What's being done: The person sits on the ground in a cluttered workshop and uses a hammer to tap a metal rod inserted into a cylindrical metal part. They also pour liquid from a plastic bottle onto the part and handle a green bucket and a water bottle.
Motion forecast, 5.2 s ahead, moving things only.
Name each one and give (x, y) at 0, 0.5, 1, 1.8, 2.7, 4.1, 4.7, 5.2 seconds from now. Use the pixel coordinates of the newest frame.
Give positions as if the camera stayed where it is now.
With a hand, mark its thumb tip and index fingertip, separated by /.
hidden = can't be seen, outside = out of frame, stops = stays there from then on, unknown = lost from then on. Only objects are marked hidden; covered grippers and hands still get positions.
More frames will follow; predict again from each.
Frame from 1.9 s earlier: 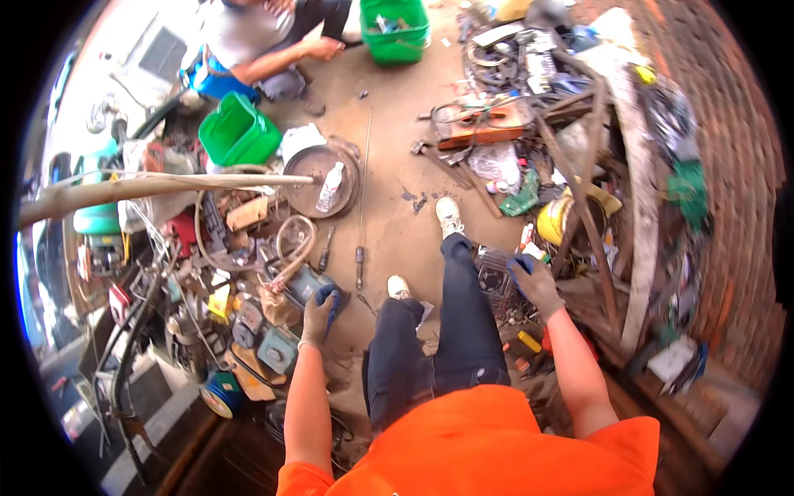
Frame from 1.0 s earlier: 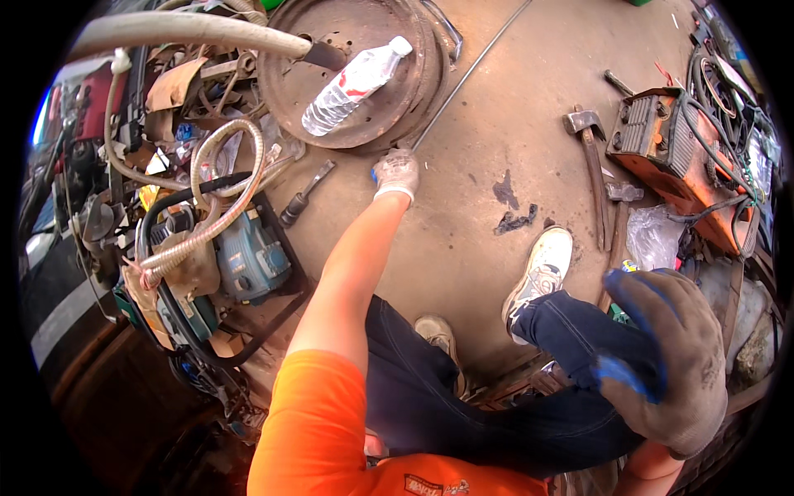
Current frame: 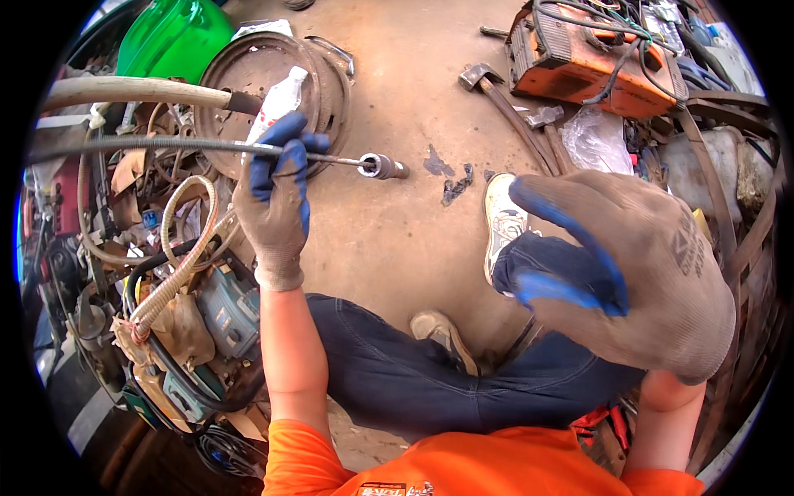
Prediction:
long metal rod with cylindrical fitting: (230, 146) (367, 62) (359, 63) (337, 68) (295, 84) (296, 79) (200, 114) (366, 10)
left hand: (296, 147)/(295, 121) (373, 77)/(380, 57) (372, 84)/(371, 60) (361, 74)/(353, 58) (320, 90)/(317, 73) (331, 86)/(324, 78) (286, 118)/(282, 114) (381, 76)/(369, 63)
right hand: (557, 296)/(545, 192) (601, 302)/(580, 196) (605, 317)/(603, 217) (594, 334)/(609, 226) (593, 354)/(600, 231) (596, 345)/(602, 231) (535, 310)/(534, 219) (461, 24)/outside

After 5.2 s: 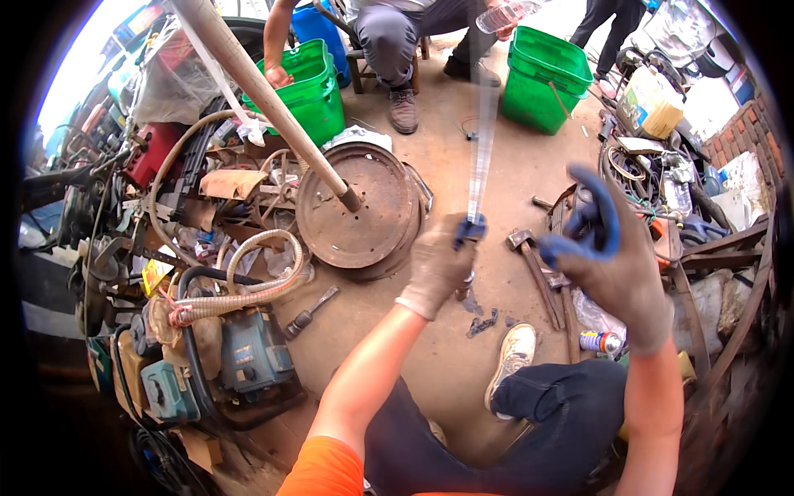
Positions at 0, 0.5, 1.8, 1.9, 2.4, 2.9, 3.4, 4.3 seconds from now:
long metal rod with cylindrical fitting: (479, 180) (644, 170) outside outside outside outside outside (217, 12)
left hand: (474, 231)/(468, 218) (595, 215)/(600, 194) outside outside outside (387, 39)/(375, 64) (394, 38)/(389, 63) outside
right hand: (546, 243)/(576, 186) (694, 101)/(682, 119) unknown

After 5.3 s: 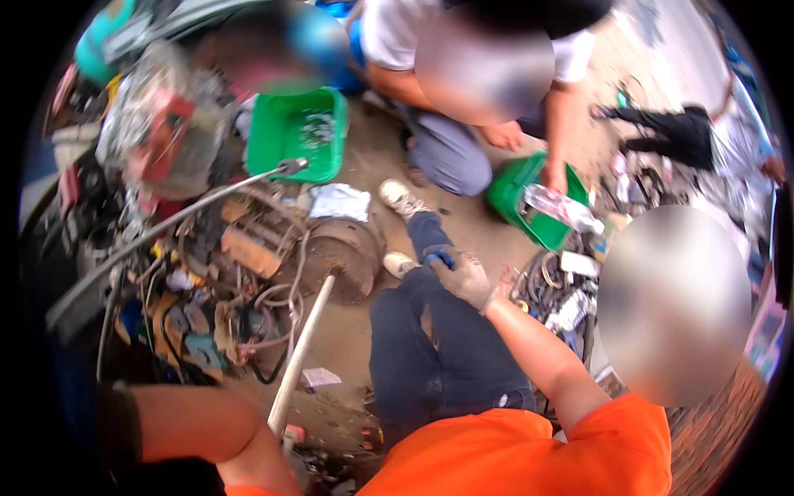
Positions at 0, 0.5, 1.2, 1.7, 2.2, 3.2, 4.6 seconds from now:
long metal rod with cylindrical fitting: (297, 221) (421, 320) (661, 388) (731, 327) (756, 233) (699, 58) (677, 54)
clear plastic water bottle: (561, 208) (570, 215) (633, 331) (638, 376) (703, 308) (702, 120) (661, 43)
white bottle cap: (597, 227) (617, 239) (676, 373) (677, 392) (741, 309) (725, 112) (681, 51)
right hand: (439, 258)/(438, 251) (547, 218)/(560, 222) (618, 324)/(618, 319) (633, 373)/(632, 364) (694, 300)/(693, 294) (693, 118)/(692, 121) (658, 44)/(655, 50)

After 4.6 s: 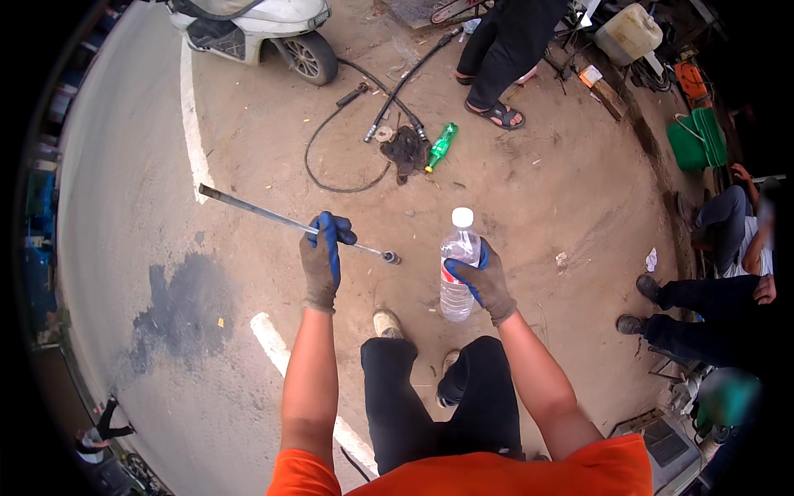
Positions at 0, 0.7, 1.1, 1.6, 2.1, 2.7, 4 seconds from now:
long metal rod with cylindrical fitting: (298, 224) (306, 219) (318, 222) (323, 240) (336, 243) (348, 240) (348, 244)
clear plastic water bottle: (459, 268) (413, 261) (415, 262) (411, 255) (412, 252) (424, 266) (435, 273)
white bottle cap: (463, 217) (383, 246) (381, 245) (381, 247) (367, 239) hidden hidden
left hand: (326, 215)/(344, 226) (388, 253)/(387, 234) (384, 246)/(385, 237) (385, 253)/(382, 244) (374, 242)/(374, 236) (364, 238)/(366, 228) (366, 239)/(367, 229)
right hand: (453, 263)/(457, 242) (406, 276)/(397, 246) (405, 275)/(402, 239) (407, 274)/(403, 238) (407, 268)/(407, 235) (418, 277)/(419, 251) (429, 283)/(428, 256)

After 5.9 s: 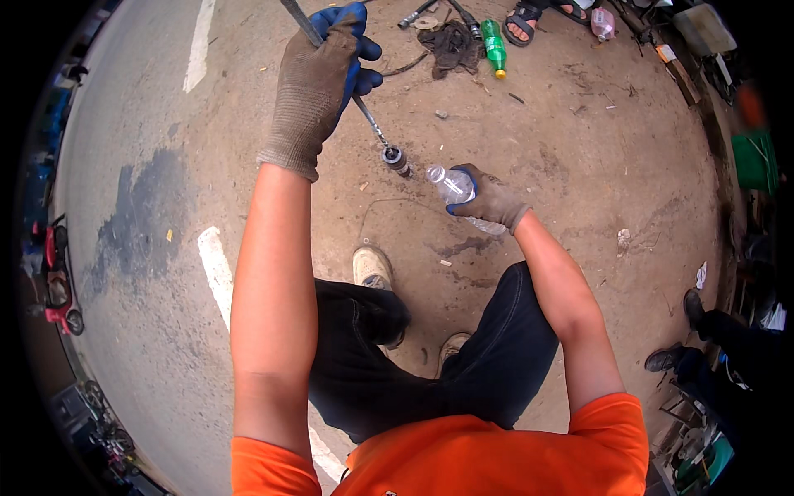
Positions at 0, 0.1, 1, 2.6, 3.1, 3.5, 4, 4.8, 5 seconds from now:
long metal rod with cylindrical fitting: (313, 37) (311, 38) (328, 36) (367, 27) (372, 26) (362, 29) (336, 35) (278, 10) (273, 14)
clear plastic water bottle: (463, 195) (462, 195) (454, 182) (449, 170) (450, 171) (457, 176) (481, 197) stops
left hand: (353, 14)/(366, 19) (352, 15)/(365, 20) (362, 23)/(373, 21) (397, 8)/(396, 28) (394, 60)/(392, 33) (392, 19)/(392, 33) (375, 13)/(380, 28) outside outside
right hand: (454, 211)/(457, 172) (452, 211)/(456, 172) (443, 198)/(450, 158) (435, 182)/(442, 142) (434, 182)/(442, 146) (439, 185)/(445, 150) (466, 207)/(473, 169) (472, 203)/(478, 169) (471, 202)/(477, 168)

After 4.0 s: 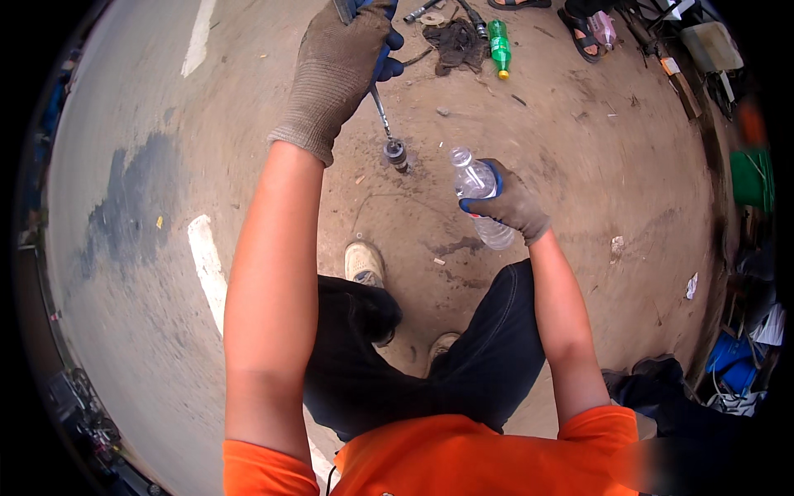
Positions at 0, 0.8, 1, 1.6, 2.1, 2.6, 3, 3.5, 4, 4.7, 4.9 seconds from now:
long metal rod with cylindrical fitting: (349, 17) outside outside outside outside outside outside outside outside hidden hidden
clear plastic water bottle: (481, 196) (486, 193) (485, 193) (487, 194) (489, 196) (489, 196) (489, 196) (490, 196) (505, 178) hidden hidden
left hand: outside/(396, 14) outside outside outside outside outside outside outside outside unknown

